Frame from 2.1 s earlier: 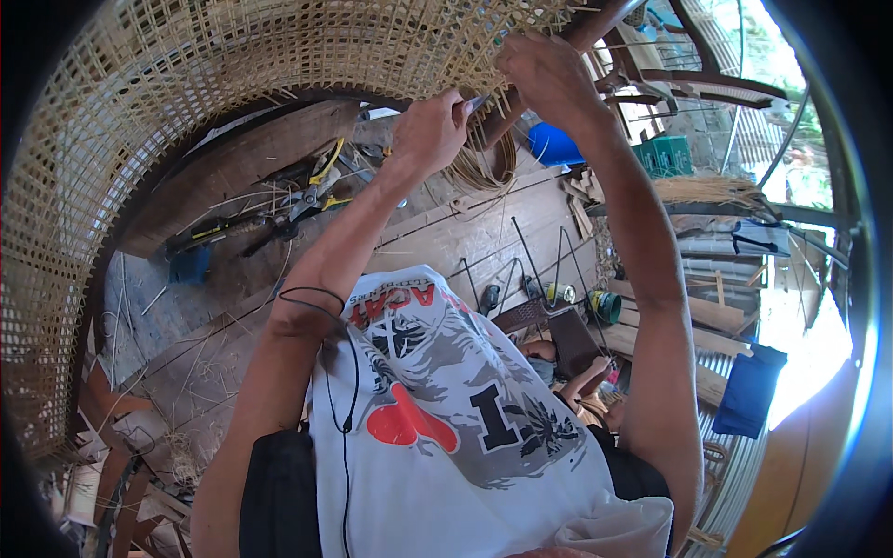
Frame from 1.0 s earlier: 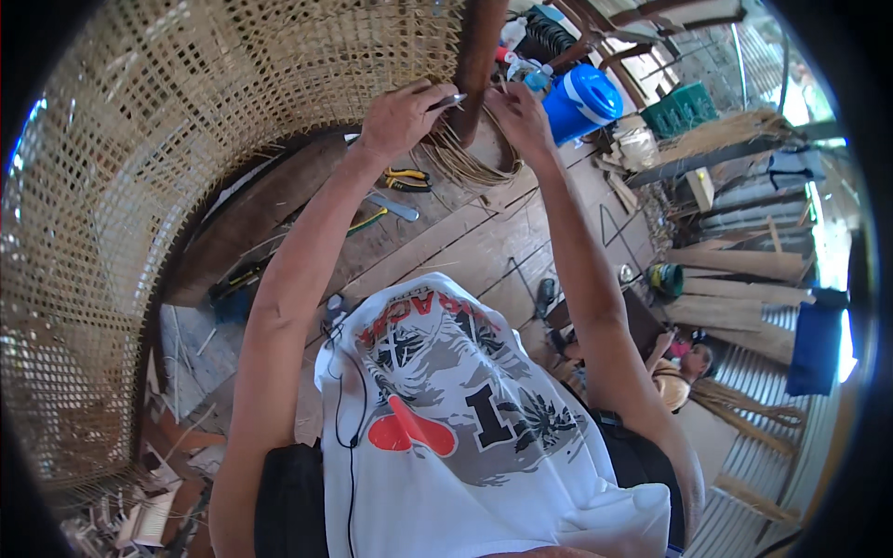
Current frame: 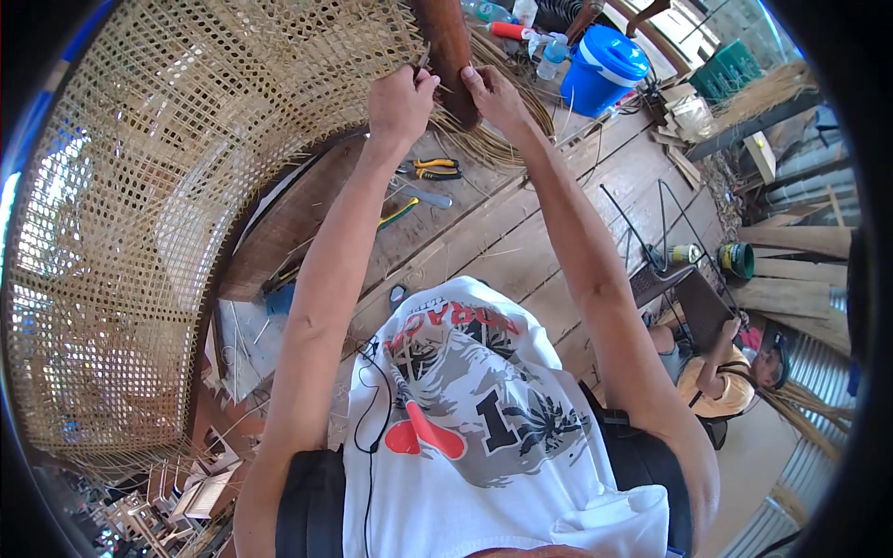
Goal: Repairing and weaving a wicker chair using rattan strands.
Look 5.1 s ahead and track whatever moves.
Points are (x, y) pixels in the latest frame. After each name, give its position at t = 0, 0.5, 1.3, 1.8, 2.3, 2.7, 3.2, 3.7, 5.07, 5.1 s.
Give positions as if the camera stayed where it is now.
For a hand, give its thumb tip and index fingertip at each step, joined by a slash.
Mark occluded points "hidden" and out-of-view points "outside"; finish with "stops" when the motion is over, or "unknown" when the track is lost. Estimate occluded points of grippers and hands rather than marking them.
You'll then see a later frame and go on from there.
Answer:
small metal knife: (421, 64) (419, 78) (447, 57) (445, 65) (433, 50) (434, 92) (450, 89) hidden (430, 83) (430, 83)
short rattan strand: hidden hidden hidden hidden (456, 91) (468, 102) (508, 84) (503, 70) (492, 75) (492, 76)
left hand: (410, 79)/(397, 85) (421, 84)/(407, 74) (421, 72)/(411, 75) (426, 79)/(416, 76) (420, 81)/(399, 79) (418, 93)/(419, 81) (423, 92)/(418, 84) (433, 90)/(423, 85) (420, 85)/(412, 77) (421, 86)/(413, 79)
right hand: (435, 72)/(443, 81) (444, 70)/(450, 75) (450, 69)/(457, 74) (455, 72)/(461, 76) (452, 76)/(460, 78) (432, 107)/(442, 103) (464, 82)/(478, 84) (472, 69)/(476, 83) (458, 78)/(462, 82) (459, 78)/(462, 82)

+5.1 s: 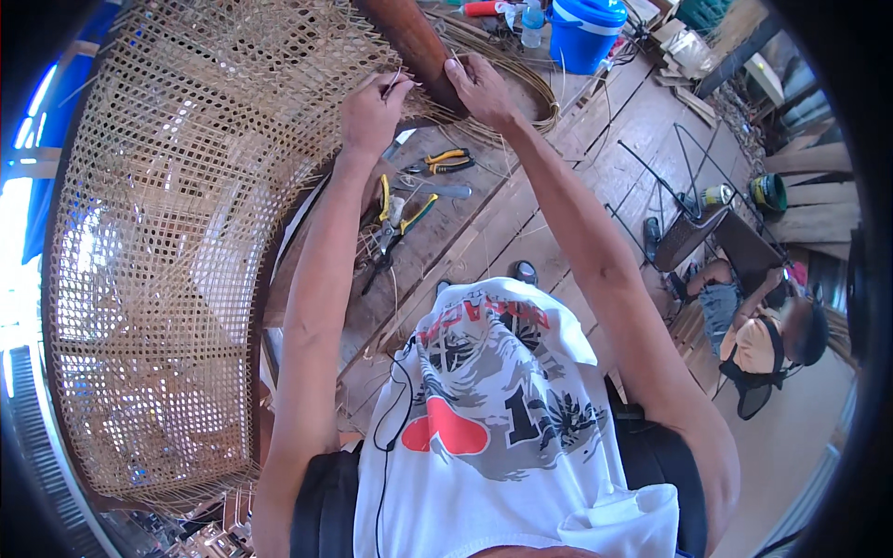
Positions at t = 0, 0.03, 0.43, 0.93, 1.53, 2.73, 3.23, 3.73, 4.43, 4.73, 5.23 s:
small metal knife: (392, 82) (392, 83) (389, 73) (409, 95) (404, 92) (385, 101) (396, 91) (400, 87) (404, 84) (399, 89) (285, 128)
short rattan strand: (455, 57) (455, 58) (455, 63) (450, 63) (437, 67) (450, 62) (451, 61) (451, 62) (451, 65) (448, 65) hidden
left hand: (383, 87)/(375, 82) (384, 88)/(376, 83) (390, 92)/(373, 92) (384, 99)/(381, 88) (386, 102)/(382, 93) (375, 93)/(374, 82) (380, 89)/(377, 82) (383, 93)/(378, 85) (379, 93)/(373, 89) (372, 95)/(368, 89) (304, 144)/(294, 146)
right hand: (421, 69)/(430, 72) (422, 69)/(430, 71) (417, 71)/(426, 74) (416, 72)/(425, 74) (413, 81)/(421, 82) (412, 71)/(421, 74) (413, 69)/(423, 73) (413, 70)/(422, 75) (412, 71)/(420, 74) (408, 73)/(419, 79) (417, 201)/(430, 204)

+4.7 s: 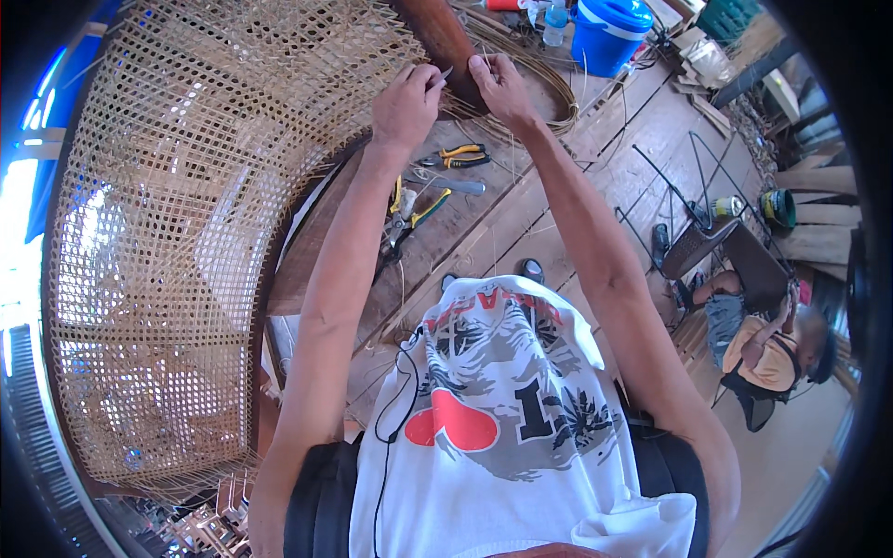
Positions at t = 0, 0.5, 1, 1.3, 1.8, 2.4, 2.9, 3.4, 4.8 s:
small metal knife: (438, 78) (314, 112) (317, 256) (293, 257) hidden hidden hidden hidden hidden
black and yellow screwdriver: hidden hidden hidden hidden hidden hidden (516, 256) (436, 168) (419, 89)
left hand: (410, 83)/(406, 76) (334, 129)/(322, 131) (304, 262)/(303, 258) (285, 265)/(284, 263) (283, 331)/(284, 334) (306, 258)/(305, 244) (338, 205)/(332, 186) (438, 35)/outside (461, 2)/(456, 9)
right hand: (445, 64)/(453, 71) (444, 195)/(456, 200) (376, 202)/(380, 199) (339, 241)/(339, 235) (302, 270)/(299, 263) (324, 238)/(320, 221) (504, 259)/(504, 255) (414, 170)/(427, 165) (410, 92)/(423, 87)

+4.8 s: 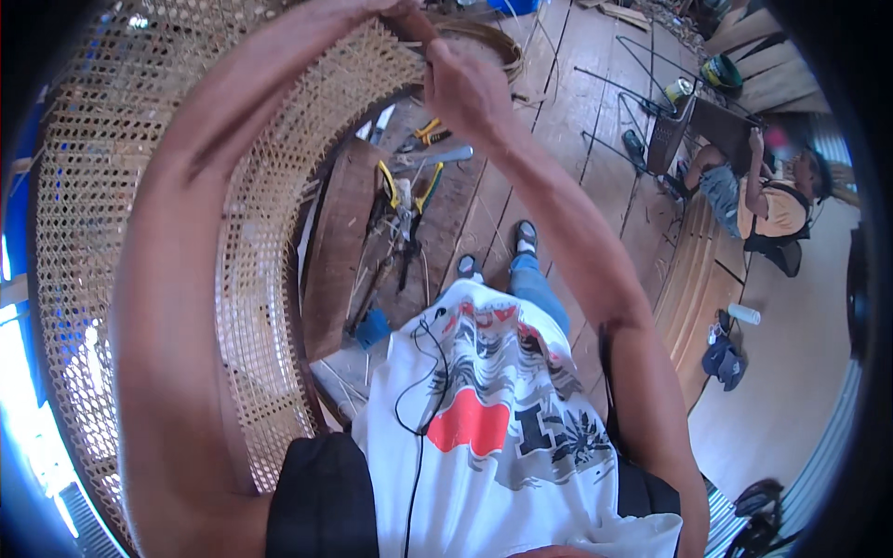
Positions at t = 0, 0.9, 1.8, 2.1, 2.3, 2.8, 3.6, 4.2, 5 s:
black and yellow screwdriver: (430, 67) (461, 47) (461, 47) (461, 47) (461, 47) (460, 46) stops
metal-handled hammer: (366, 290) (362, 283) (380, 297) (443, 218) (543, 146) (541, 147) (524, 115) (490, 96) (505, 92)
left hand: outside outside outside outside (372, 20)/(369, 40) (409, 40)/(417, 53) outside outside outside
right hand: (405, 77)/(414, 69) (354, 264)/(347, 258) (383, 312)/(385, 298) (431, 246)/(435, 231) (514, 181)/(526, 169) (512, 143)/(524, 125) (493, 146)/(504, 139) (466, 133)/(476, 129) (472, 127)/(484, 130)

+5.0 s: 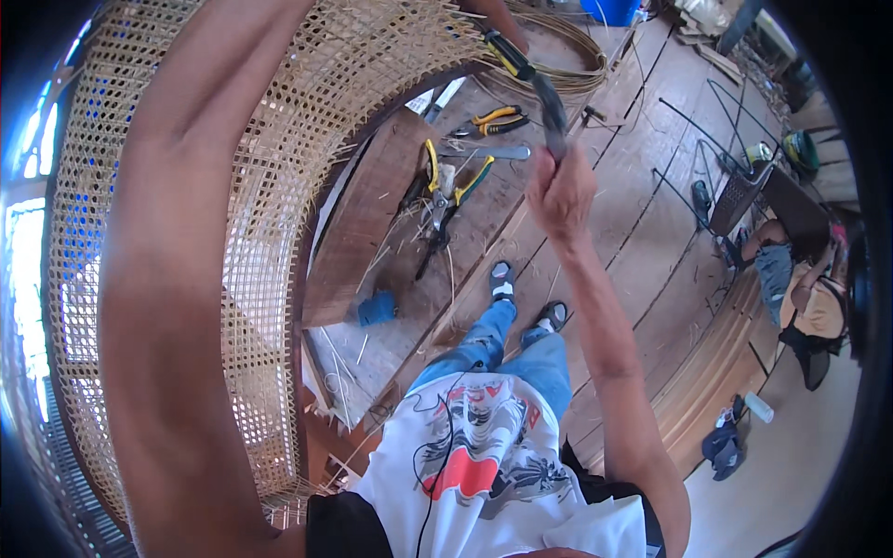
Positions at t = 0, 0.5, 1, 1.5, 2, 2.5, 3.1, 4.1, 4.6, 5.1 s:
black and yellow screwdriver: (502, 50) (502, 50) (483, 26) (517, 55) (655, 175) (582, 92) outside (535, 13) (484, 122) (453, 135)
metal-handled hammer: (554, 120) (455, 122) (401, 121) stops
left hand: outside outside outside outside (451, 43)/(449, 32) (428, 33)/(425, 29) (429, 32)/(423, 28) (432, 83)/(408, 100) (398, 256)/(395, 267) (356, 242)/(354, 243)
right hand: (509, 154)/(523, 159) (461, 133)/(476, 132) (445, 57)/(479, 51) (482, 85)/(501, 77) (613, 172)/(615, 192) (542, 99)/(548, 118) outside/(486, 3) (516, 20)/(514, 41) (460, 133)/(479, 129) (555, 193)/(567, 195)

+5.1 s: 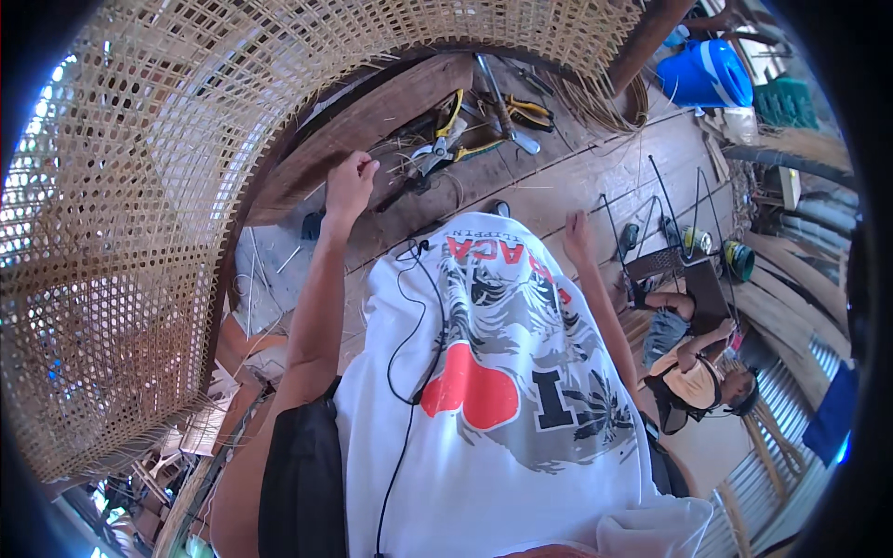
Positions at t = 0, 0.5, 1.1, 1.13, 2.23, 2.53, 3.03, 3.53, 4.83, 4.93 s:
small metal knife: hidden hidden (365, 155) (366, 151) (536, 100) (574, 99) (554, 91) (625, 126) (571, 124) (574, 124)
thin rattan strand: hidden hidden hidden hidden hidden (614, 129) (671, 112) (660, 153) hidden hidden
left hand: (351, 166)/(345, 164) (371, 159)/(369, 146) (342, 164)/(342, 162) (347, 159)/(347, 157) (546, 107)/(539, 110) (576, 115)/(570, 119) (529, 97)/(519, 106) (579, 107)/(605, 103) (564, 102)/(568, 90) (565, 100)/(570, 90)
right hand: (543, 213)/(548, 218) (529, 269)/(528, 265) (560, 270)/(562, 267) (567, 259)/(569, 255) (644, 132)/(661, 120) (594, 130)/(594, 127) (651, 110)/(652, 109) (616, 138)/(616, 139) (616, 89)/(599, 82) (616, 89)/(597, 81)

